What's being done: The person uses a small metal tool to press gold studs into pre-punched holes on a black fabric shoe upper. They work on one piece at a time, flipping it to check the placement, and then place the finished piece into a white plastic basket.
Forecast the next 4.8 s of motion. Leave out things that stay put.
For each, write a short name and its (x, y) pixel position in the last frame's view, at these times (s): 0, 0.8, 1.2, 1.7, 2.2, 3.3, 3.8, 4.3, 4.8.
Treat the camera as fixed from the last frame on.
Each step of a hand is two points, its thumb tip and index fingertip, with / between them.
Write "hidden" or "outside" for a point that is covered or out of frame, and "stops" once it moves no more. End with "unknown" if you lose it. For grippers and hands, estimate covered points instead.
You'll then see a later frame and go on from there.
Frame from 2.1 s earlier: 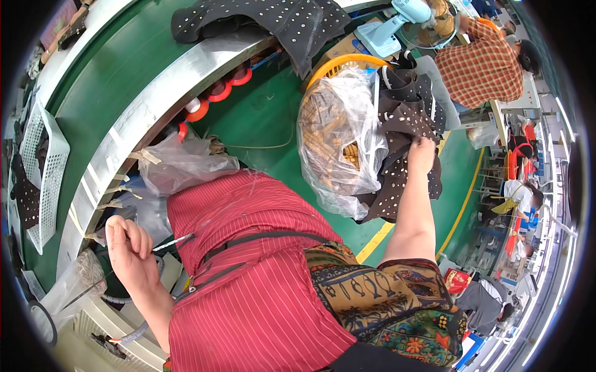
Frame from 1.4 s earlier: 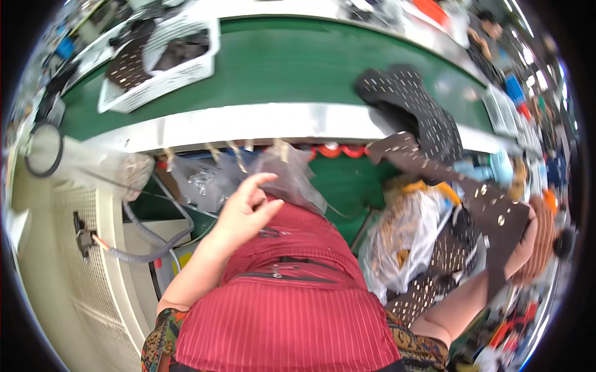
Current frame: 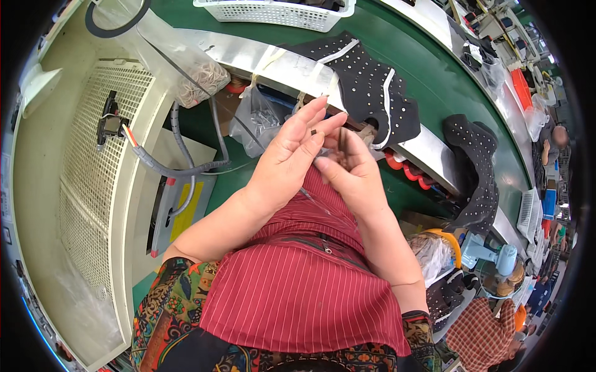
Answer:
black studded shoe upper: (363, 86) (368, 84) (378, 133) (372, 135) (380, 133) (369, 133) (354, 123) stops
small metal thread snips: (342, 140) hidden hidden hidden (402, 187) (384, 89) (364, 90) (352, 89) (358, 89)
thin black tape strip: (305, 193) (329, 204) (367, 240) (382, 137) hidden (362, 143) (357, 126) (348, 124) (343, 98)
left hand: (320, 136)/(324, 100) (360, 122)/(379, 99) (338, 151)/(353, 157) (335, 186)/(348, 187) (380, 124)/(391, 108) (364, 139)/(372, 125) (341, 120)/(342, 99) stops
right hand: (321, 159)/(322, 131) (388, 263)/(392, 260) (473, 329)/(461, 339) (387, 144)/(389, 137) (383, 189)/(383, 190) (366, 89)/(366, 91) (353, 94)/(353, 99) (347, 92)/(349, 97) (350, 93)/(355, 99)

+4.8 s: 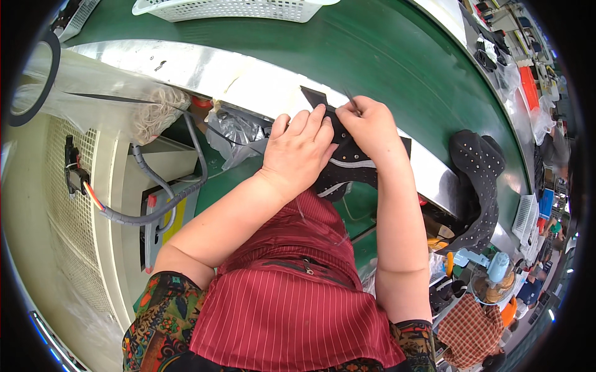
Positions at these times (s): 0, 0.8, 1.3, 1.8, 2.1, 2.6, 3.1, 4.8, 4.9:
black studded shoe upper: (346, 153) (353, 152) (355, 153) (354, 152) (354, 153) (367, 159) (368, 157) (383, 167) (382, 167)
small metal thread snips: (354, 104) (397, 119) (399, 117) (386, 125) (380, 125) (381, 128) (403, 141) (412, 150) (412, 149)
thin black tape strip: (333, 112) (352, 115) (354, 115) (350, 120) (352, 120) (347, 118) (354, 117) (383, 140) (383, 140)
left hand: (327, 148)/(328, 122) (325, 150)/(327, 117) (329, 150)/(329, 109) (327, 150)/(327, 110) (329, 149)/(340, 116) (355, 153)/(365, 139) (346, 144)/(359, 135) (363, 158)/(392, 146) (362, 157)/(391, 145)
right hand: (342, 111)/(349, 116) (377, 118)/(381, 125) (381, 117)/(385, 125) (375, 128)/(382, 136) (372, 128)/(380, 134) (374, 133)/(379, 136) (385, 150)/(382, 159) (404, 152)/(407, 158) (404, 151)/(407, 157)

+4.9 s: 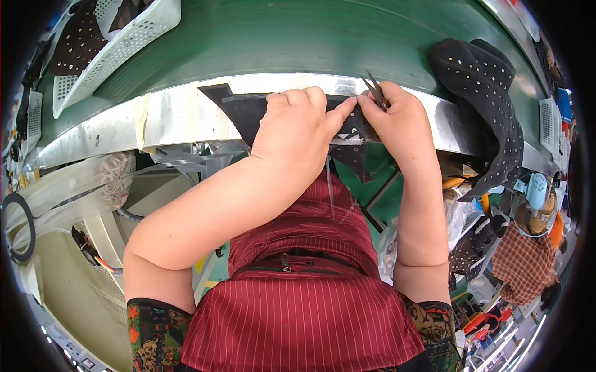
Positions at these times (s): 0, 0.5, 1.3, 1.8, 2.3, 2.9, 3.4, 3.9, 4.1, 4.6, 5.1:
black studded shoe upper: (343, 130) (338, 140) (322, 165) (313, 193) (387, 222) (369, 112) (317, 88) (313, 97) stops
small metal thread snips: (376, 92) (376, 96) (375, 133) (325, 249) (393, 240) (390, 170) (338, 109) (343, 92) stops
thin black tape strip: (332, 97) (350, 98) (338, 144) (308, 217) (389, 226) (356, 120) (296, 87) stops
left hand: (310, 130)/(344, 99) (348, 106)/(346, 89) (328, 123)/(328, 114) (270, 143)/(272, 122) (390, 200)/(395, 186) (270, 15)/(288, 2) (227, 61)/(229, 58) stops
right hand: (365, 99)/(376, 104) (365, 104)/(370, 103) (362, 145)/(370, 132) (311, 260)/(310, 256) (377, 248)/(374, 247) (377, 191)/(373, 156) (321, 117)/(320, 102) (326, 106)/(321, 103) stops

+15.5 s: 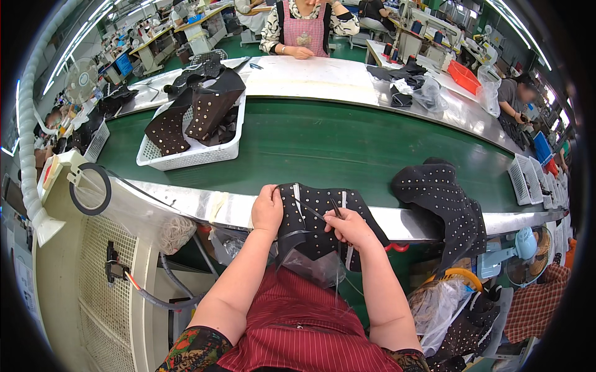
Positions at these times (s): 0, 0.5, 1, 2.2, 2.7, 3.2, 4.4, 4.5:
small metal thread snips: (336, 209) (336, 210) (337, 209) (338, 208) (338, 207) (359, 206) hidden hidden
right hand: (327, 218)/(325, 218) (327, 218)/(325, 219) (328, 217)/(326, 219) (328, 216)/(327, 220) (328, 215)/(327, 218) (344, 210)/(344, 204) unknown

